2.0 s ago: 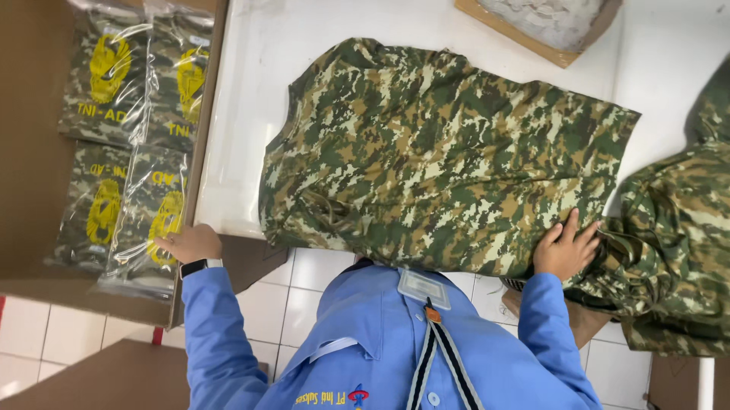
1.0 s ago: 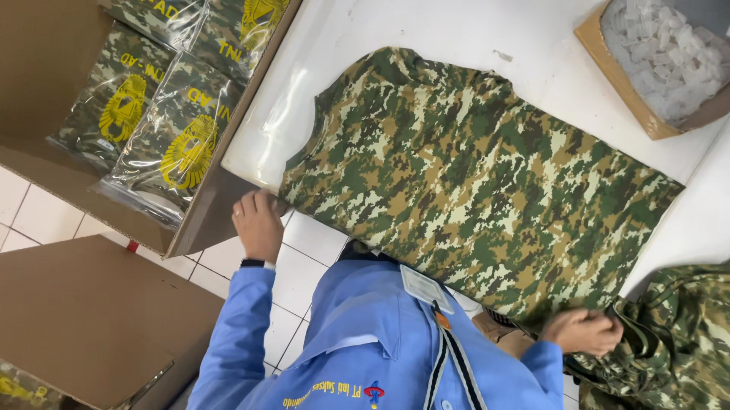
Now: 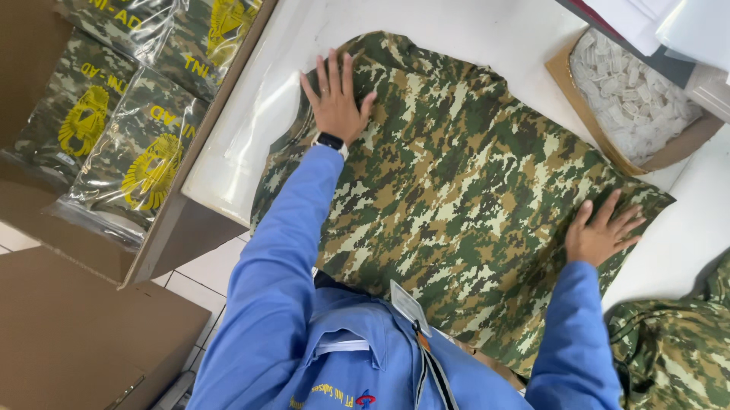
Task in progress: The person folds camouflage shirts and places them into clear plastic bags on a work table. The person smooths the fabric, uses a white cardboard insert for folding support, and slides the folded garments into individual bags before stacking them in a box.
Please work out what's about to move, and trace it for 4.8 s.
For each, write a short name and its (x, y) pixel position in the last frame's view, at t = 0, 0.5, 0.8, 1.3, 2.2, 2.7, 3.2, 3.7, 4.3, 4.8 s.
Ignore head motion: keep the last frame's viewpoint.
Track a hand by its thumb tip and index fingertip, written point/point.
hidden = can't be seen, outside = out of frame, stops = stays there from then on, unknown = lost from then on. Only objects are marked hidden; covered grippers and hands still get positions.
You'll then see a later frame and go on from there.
camouflage shirt: (451, 199) (461, 224) stops
white cardboard insert: hidden hidden outside outside outside outside outside outside (415, 217) (410, 173)
left hand: (380, 95)/(352, 58) (262, 199)/(230, 180) (294, 219)/(269, 194) (295, 219)/(272, 192) (299, 219)/(275, 192) (300, 219)/(275, 193) (300, 220)/(275, 193) (269, 212)/(274, 184) (320, 222)/(328, 173) (268, 211)/(256, 183)
right hand: (586, 203)/(617, 192) (586, 275)/(610, 268) (641, 55)/(692, 9) outside outside outside outside (653, 158)/(665, 136) (500, 280)/(504, 273) (463, 229)/(474, 221)

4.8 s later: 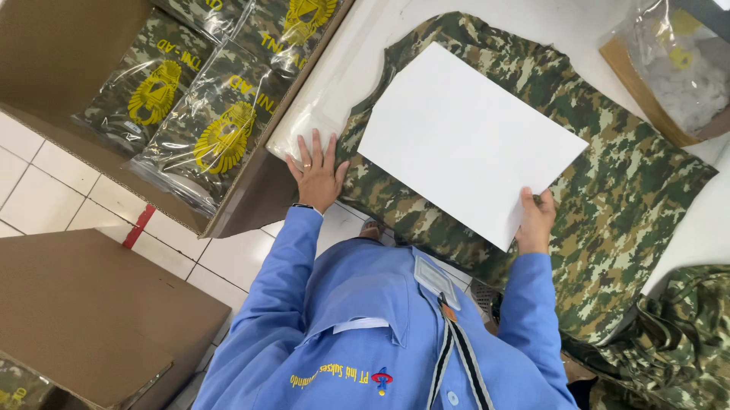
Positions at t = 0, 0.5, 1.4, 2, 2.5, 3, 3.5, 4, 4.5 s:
camouflage shirt: (547, 188) (547, 188) (547, 188) (547, 188) (521, 186) (509, 199) (512, 200) (502, 198) (499, 198)
white cardboard insert: (468, 142) (454, 127) (449, 128) (457, 121) (419, 152) stops
left hand: (346, 162)/(337, 135) (345, 161)/(334, 133) (386, 158)/(377, 136) (423, 71)/(413, 61) (437, 23)/(436, 18) (387, 75)/(415, 66) (391, 78)/(403, 79) (392, 78)/(398, 86) (391, 82)/(404, 83)
right hand: (527, 187)/(536, 180) (513, 167)/(522, 160) (505, 166)/(527, 162) (524, 156)/(546, 150) (682, 162)/(686, 145) (653, 265)/(664, 260) (517, 113)/(524, 104) (667, 230)/(673, 227) (692, 213)/(692, 225)

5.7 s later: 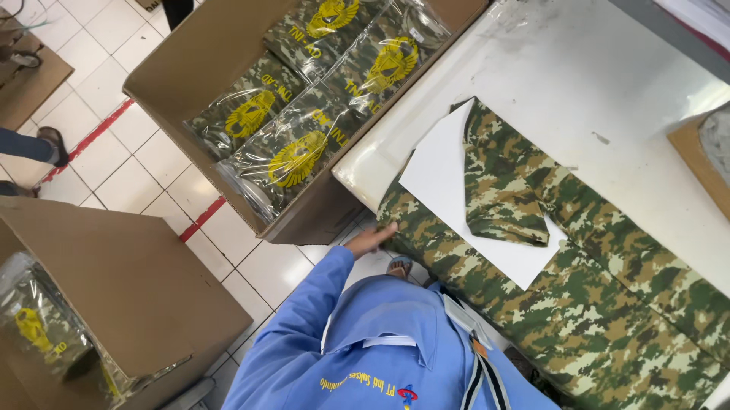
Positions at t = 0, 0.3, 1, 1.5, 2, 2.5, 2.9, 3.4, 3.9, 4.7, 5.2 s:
camouflage shirt: (547, 268) (552, 274) (560, 245) (530, 218) (539, 211) (554, 222) (554, 222) (558, 214) (559, 234) (572, 235) (564, 218)
small clear plastic clip: hidden hidden hidden hidden hidden hidden hidden hidden hidden (710, 156) (457, 151)
left hand: (405, 223)/(383, 227) (411, 238)/(408, 230) (408, 172)/(409, 168) (417, 164)/(411, 161) (418, 165)/(413, 164) (462, 152)/(456, 144) (447, 159)/(446, 152) (450, 163)/(439, 149) stops

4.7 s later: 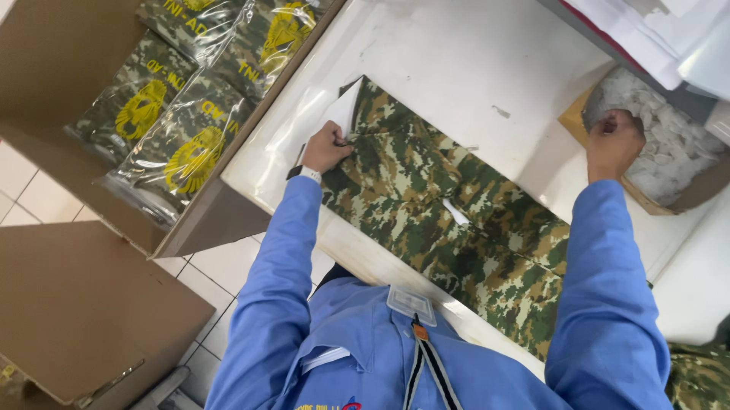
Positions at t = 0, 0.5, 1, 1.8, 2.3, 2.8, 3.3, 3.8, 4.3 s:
camouflage shirt: (473, 222) (462, 212) (448, 199) (454, 201) (459, 209) (464, 212) (451, 207) (458, 219) (455, 221)
small clear plastic clip: (610, 122) (348, 146) (340, 143) (346, 142) (351, 141) (361, 136) (346, 147) (352, 144) (352, 144)
left hand: (349, 150)/(339, 140) (350, 152)/(339, 142) (346, 152)/(337, 143) (346, 146)/(334, 136) (346, 149)/(347, 133) (366, 154)/(353, 143) (346, 149)/(340, 148) (333, 159)/(335, 136) (345, 170)/(357, 152)
right hand: (608, 127)/(601, 119) (353, 148)/(352, 142) (347, 139)/(348, 141) (355, 154)/(352, 139) (363, 145)/(368, 129) (361, 137)/(364, 136) (352, 153)/(347, 140) (365, 170)/(360, 145) (575, 329)/(599, 321)

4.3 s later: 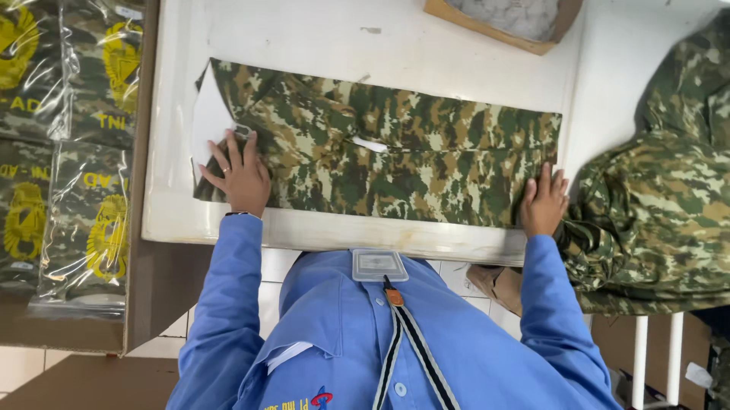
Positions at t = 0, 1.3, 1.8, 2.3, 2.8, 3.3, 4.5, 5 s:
camouflage shirt: (382, 148) (393, 149) (393, 149) (389, 147) (386, 150) (275, 155) (305, 172) (302, 158)
left hand: (254, 157)/(254, 133) (372, 139)/(375, 137) (372, 163)/(374, 158) (382, 147)/(379, 145) (379, 182)/(376, 162) (268, 204)/(270, 199) (215, 104)/(216, 107) (223, 73)/(205, 70)
right hand: (531, 183)/(545, 165) (553, 174)/(547, 167) (521, 211)/(517, 198) (543, 151)/(545, 154) (527, 144)/(539, 147) (233, 85)/(236, 56) (336, 74)/(344, 81) (340, 55)/(352, 50)

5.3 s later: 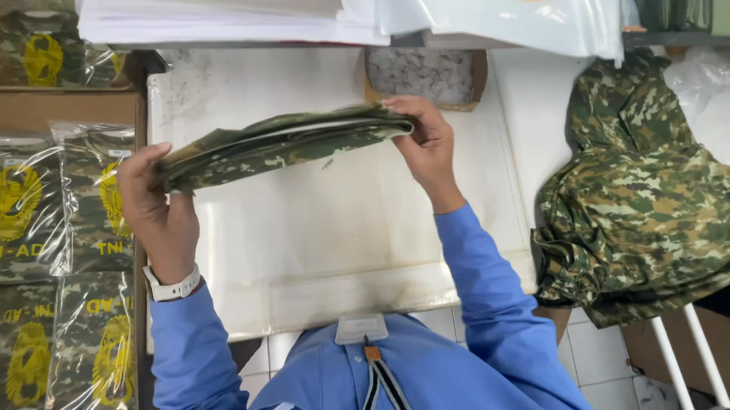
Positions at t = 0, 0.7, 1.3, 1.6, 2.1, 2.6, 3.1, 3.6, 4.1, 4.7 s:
camouflage shirt: (285, 146) (333, 200) stops
clear plastic bag with yellow emblem: hidden hidden outside outside outside outside (496, 7) (356, 246) (355, 238) (299, 255)
left hand: (175, 170)/(166, 150) (304, 302)/(307, 304) (360, 285)/(353, 268) (360, 284)/(354, 268) (360, 283)/(354, 267) (360, 282)/(353, 266) (361, 284)/(355, 265) (296, 282)/(299, 271) (299, 304)/(289, 293) (255, 304)/(270, 292)
right hand: (393, 126)/(392, 111) (395, 260)/(401, 256) (434, 60)/(422, 44) (438, 22)/(420, 9) (434, 1)/outside outside (383, 74)/(385, 68) (343, 301)/(329, 290) (412, 202)/(427, 184) (288, 308)/(283, 304)

